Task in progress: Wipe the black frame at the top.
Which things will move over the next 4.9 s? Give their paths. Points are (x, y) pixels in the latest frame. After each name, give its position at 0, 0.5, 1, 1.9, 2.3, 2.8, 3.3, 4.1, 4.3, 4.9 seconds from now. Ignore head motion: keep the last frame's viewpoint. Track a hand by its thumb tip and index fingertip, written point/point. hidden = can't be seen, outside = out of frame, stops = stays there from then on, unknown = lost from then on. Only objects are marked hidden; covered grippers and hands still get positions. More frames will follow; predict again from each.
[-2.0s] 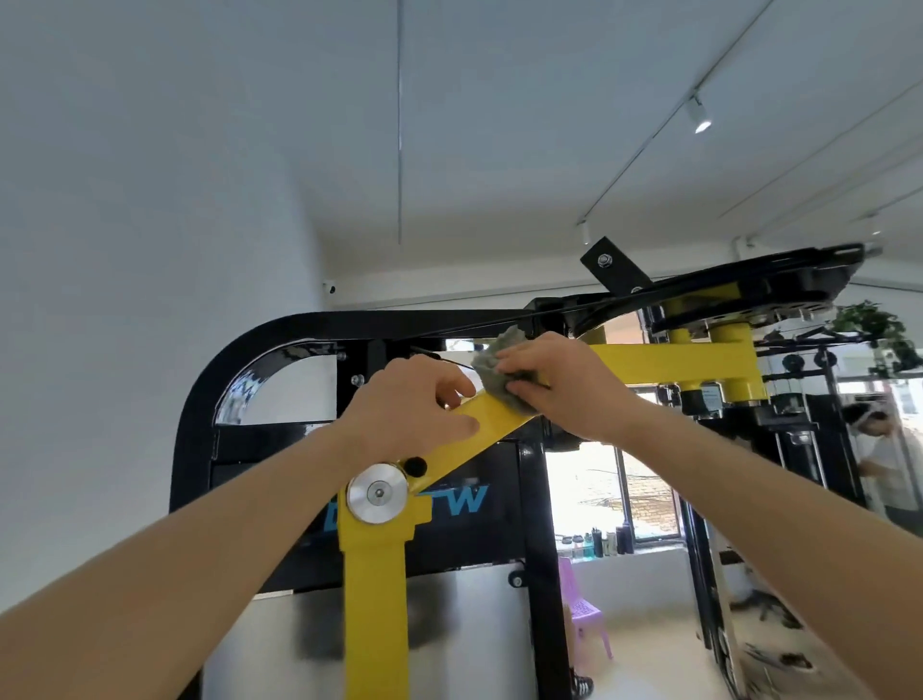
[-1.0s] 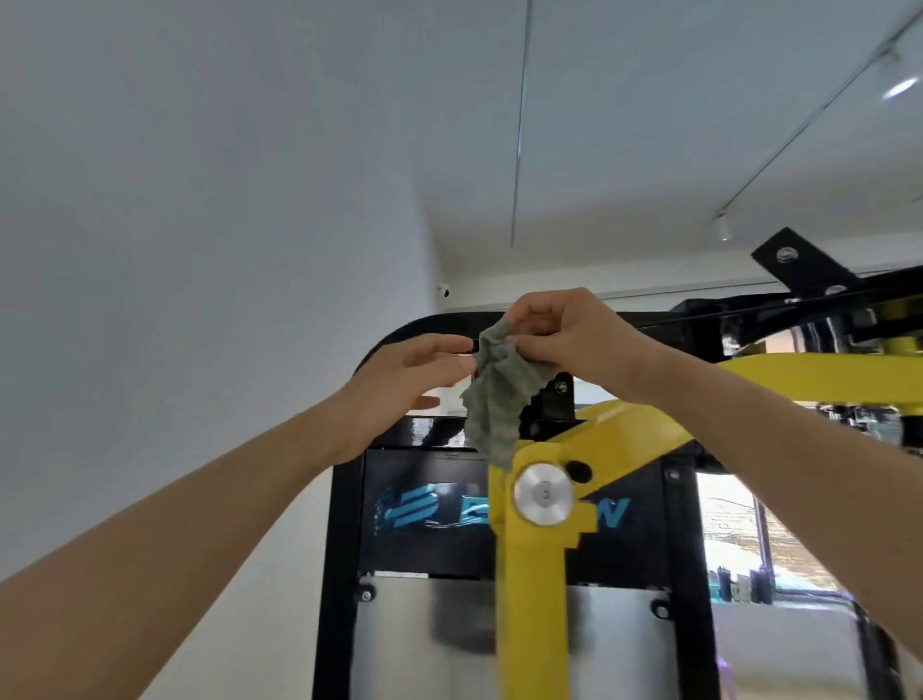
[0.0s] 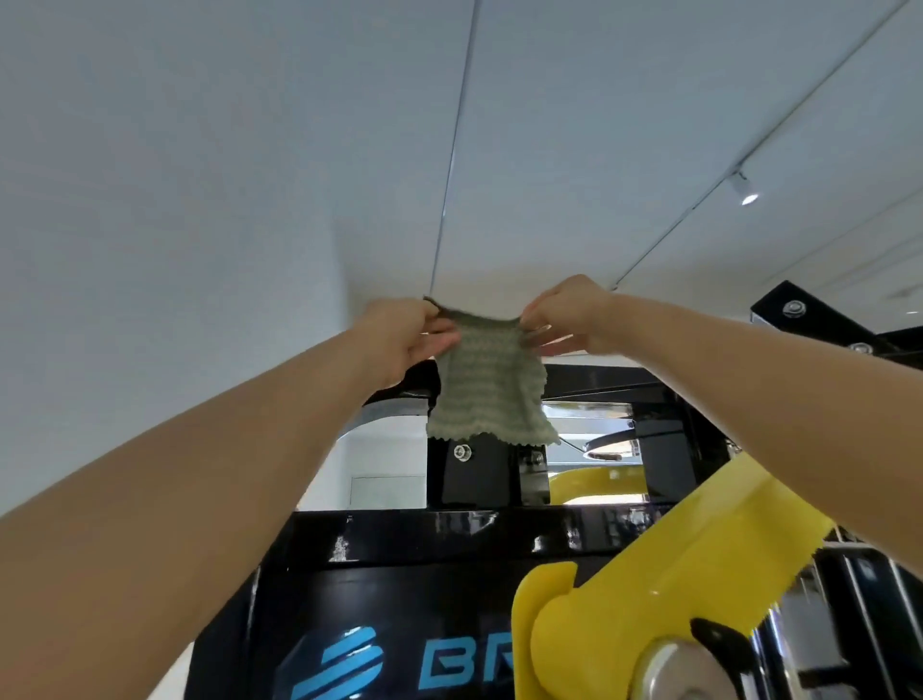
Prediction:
gray-green cleaning cloth: (489, 378) (523, 379) (440, 390) (264, 481) (242, 529) (305, 556) (311, 586) (396, 557) (418, 557) (273, 564)
left hand: (437, 314)/(442, 314) (511, 376)/(513, 357) (423, 391)/(425, 351) (260, 506)/(248, 479) (236, 599)/(220, 564) (278, 538)/(272, 494) (288, 576)/(289, 524) (379, 545)/(368, 499) (414, 542)/(418, 483) (247, 544)/(238, 522)
right hand: (530, 332)/(527, 327) (562, 377)/(554, 348) (454, 378)/(448, 357) (283, 462)/(267, 420) (268, 543)/(261, 490) (350, 528)/(369, 499) (319, 577)/(343, 500) (436, 528)/(470, 494) (457, 532)/(476, 510) (316, 541)/(313, 507)

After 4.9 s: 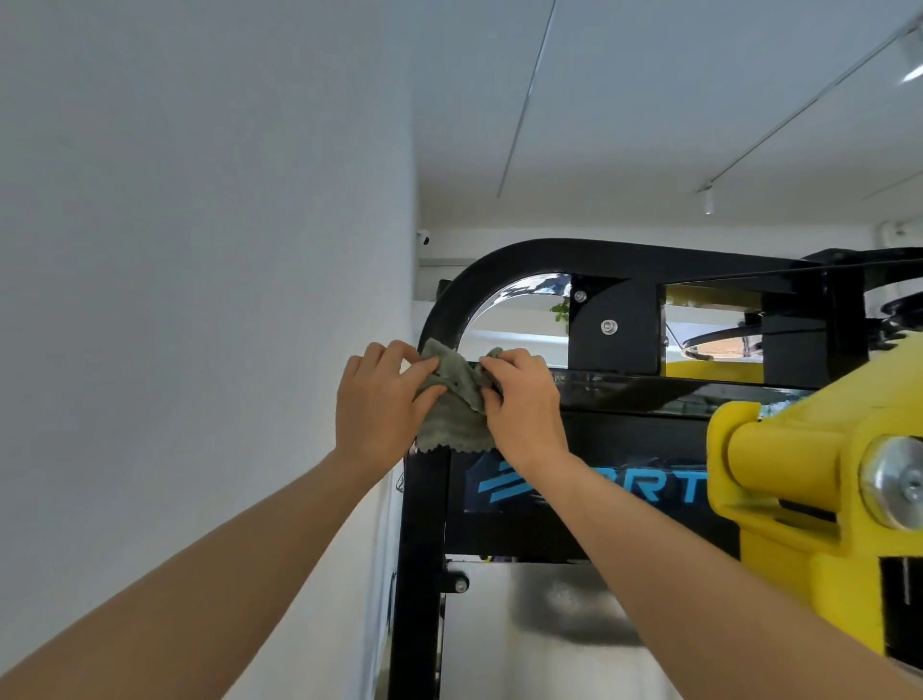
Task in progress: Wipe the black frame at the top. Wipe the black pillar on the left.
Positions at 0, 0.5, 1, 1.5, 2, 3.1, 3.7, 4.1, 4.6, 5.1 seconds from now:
gray-green cleaning cloth: (456, 398) (432, 341) (430, 364) (423, 442) (412, 552) outside outside outside outside outside
left hand: (435, 382)/(425, 365) (387, 320)/(397, 320) (401, 354)/(418, 339) (416, 428)/(417, 425) (399, 548)/(403, 538) outside/(388, 686) outside outside outside outside
right hand: (491, 384)/(484, 359) (480, 297)/(468, 301) (448, 369)/(445, 346) (442, 455)/(437, 428) (428, 567)/(427, 537) outside outside outside outside outside

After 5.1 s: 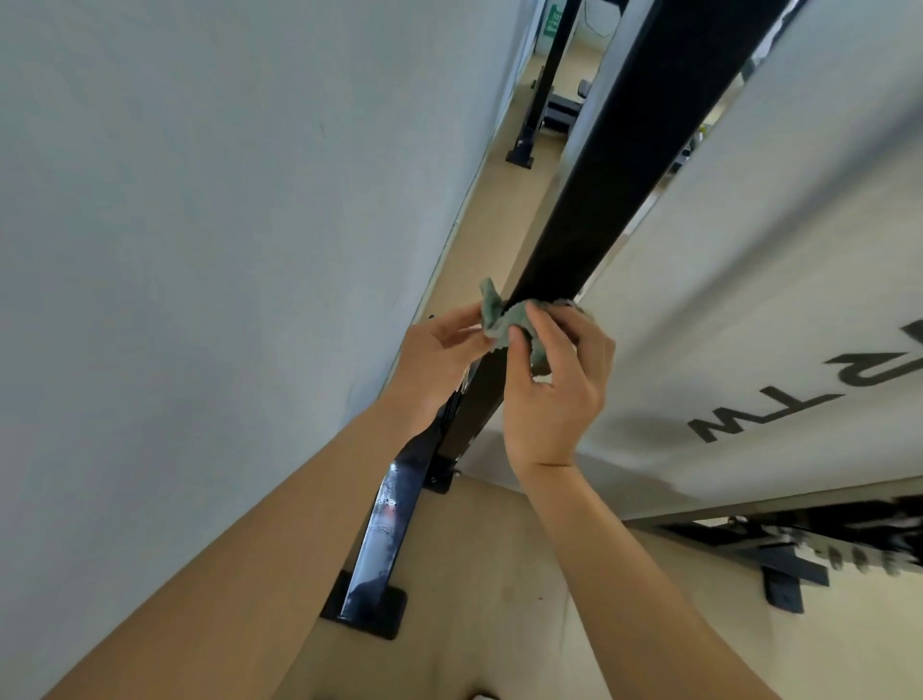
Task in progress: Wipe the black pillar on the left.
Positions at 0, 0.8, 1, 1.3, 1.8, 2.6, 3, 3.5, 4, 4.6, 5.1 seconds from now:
gray-green cleaning cloth: (511, 323) (460, 428) (453, 440) (449, 458) (410, 500) (408, 478) (414, 465) (426, 451) (436, 422) (416, 475) (413, 472)
left hand: (497, 336)/(493, 307) (453, 428)/(455, 406) (451, 440)/(454, 429) (445, 462)/(444, 454) (384, 470)/(368, 490) (395, 460)/(397, 458) (396, 442)/(399, 440) (429, 455)/(427, 425) (442, 413)/(444, 387) (412, 482)/(416, 452) (398, 468)/(404, 442)
right hand: (523, 328)/(538, 306) (473, 438)/(475, 427) (465, 447)/(465, 439) (459, 455)/(460, 449) (433, 472)/(437, 485) (426, 481)/(422, 455) (429, 472)/(440, 438) (464, 455)/(474, 429) (468, 449)/(473, 429) (458, 465)/(464, 446) (404, 496)/(429, 458)

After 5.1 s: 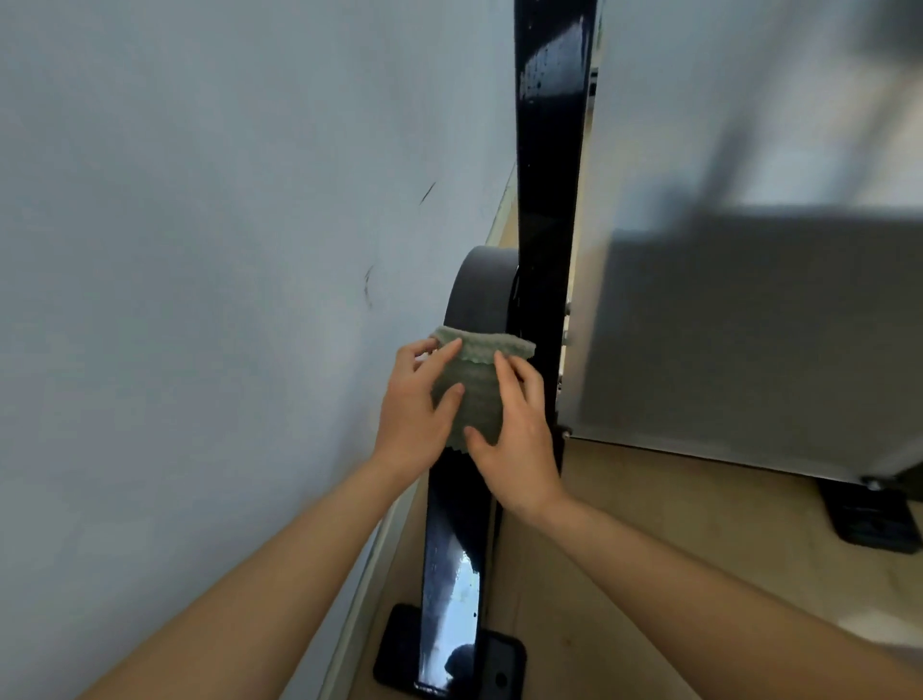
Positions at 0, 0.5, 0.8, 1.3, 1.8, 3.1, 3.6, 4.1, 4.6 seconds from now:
gray-green cleaning cloth: (479, 384) (477, 388) (473, 437) (463, 539) (456, 645) (463, 480) (478, 375) (473, 404) (497, 403)
left hand: (454, 385)/(455, 340) (463, 394)/(460, 342) (459, 447)/(455, 391) (445, 552)/(442, 501) (442, 677)/(437, 616) (466, 463)/(428, 405) (472, 330)/(440, 303) (452, 367)/(442, 320) (492, 372)/(489, 358)
right hand: (469, 425)/(498, 350) (482, 407)/(514, 346) (481, 463)/(509, 401) (467, 565)/(502, 510) (468, 672)/(490, 614) (480, 474)/(498, 447) (492, 372)/(504, 328) (506, 384)/(510, 380) (535, 356)/(524, 355)

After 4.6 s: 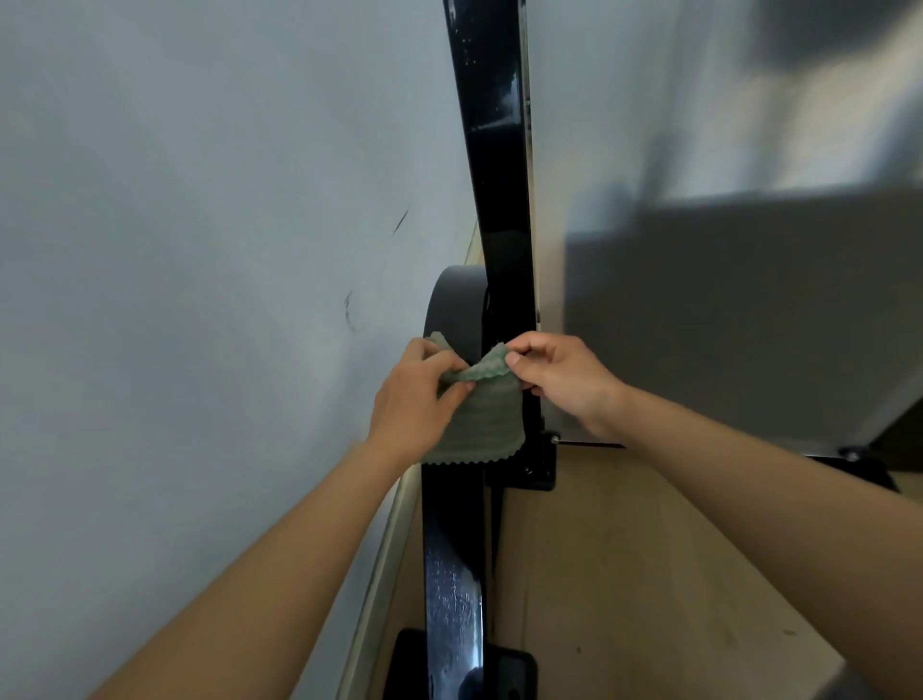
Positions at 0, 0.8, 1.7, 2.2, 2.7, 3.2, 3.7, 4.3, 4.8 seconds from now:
gray-green cleaning cloth: (479, 407) (512, 405) (513, 407) (499, 395) (502, 465) (501, 597) (505, 534) (509, 563) (508, 499)
left hand: (472, 378)/(468, 366) (468, 376)/(460, 398) (465, 446)/(454, 370) stops
right hand: (510, 358)/(500, 359) (514, 385)/(503, 376) (514, 394)/(495, 388) (488, 394)/(497, 371) (492, 472)/(499, 450) (502, 614)/(504, 581) (510, 532)/(499, 510) (502, 506)/(478, 541) (521, 432)/(486, 474)

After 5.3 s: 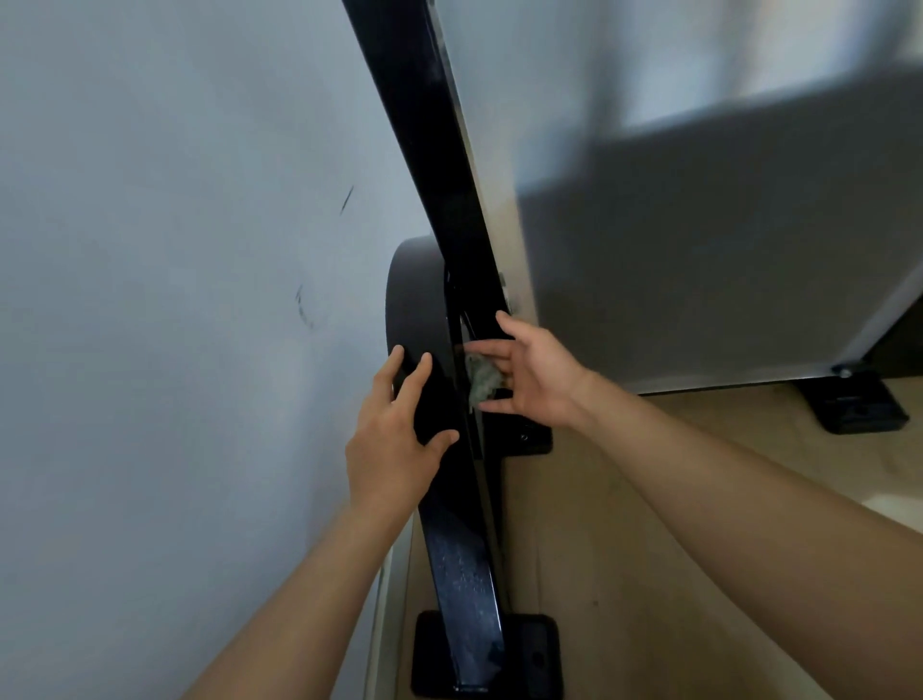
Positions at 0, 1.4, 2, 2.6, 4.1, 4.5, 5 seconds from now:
gray-green cleaning cloth: (483, 378) (521, 491) (485, 452) (480, 412) (508, 444) (506, 462) (511, 555)
right hand: (494, 316)/(459, 352) (524, 479)/(508, 473) (509, 484)/(482, 449) (488, 451)/(471, 417) (503, 449)/(506, 427) (493, 453)/(506, 447) (502, 535)/(503, 539)

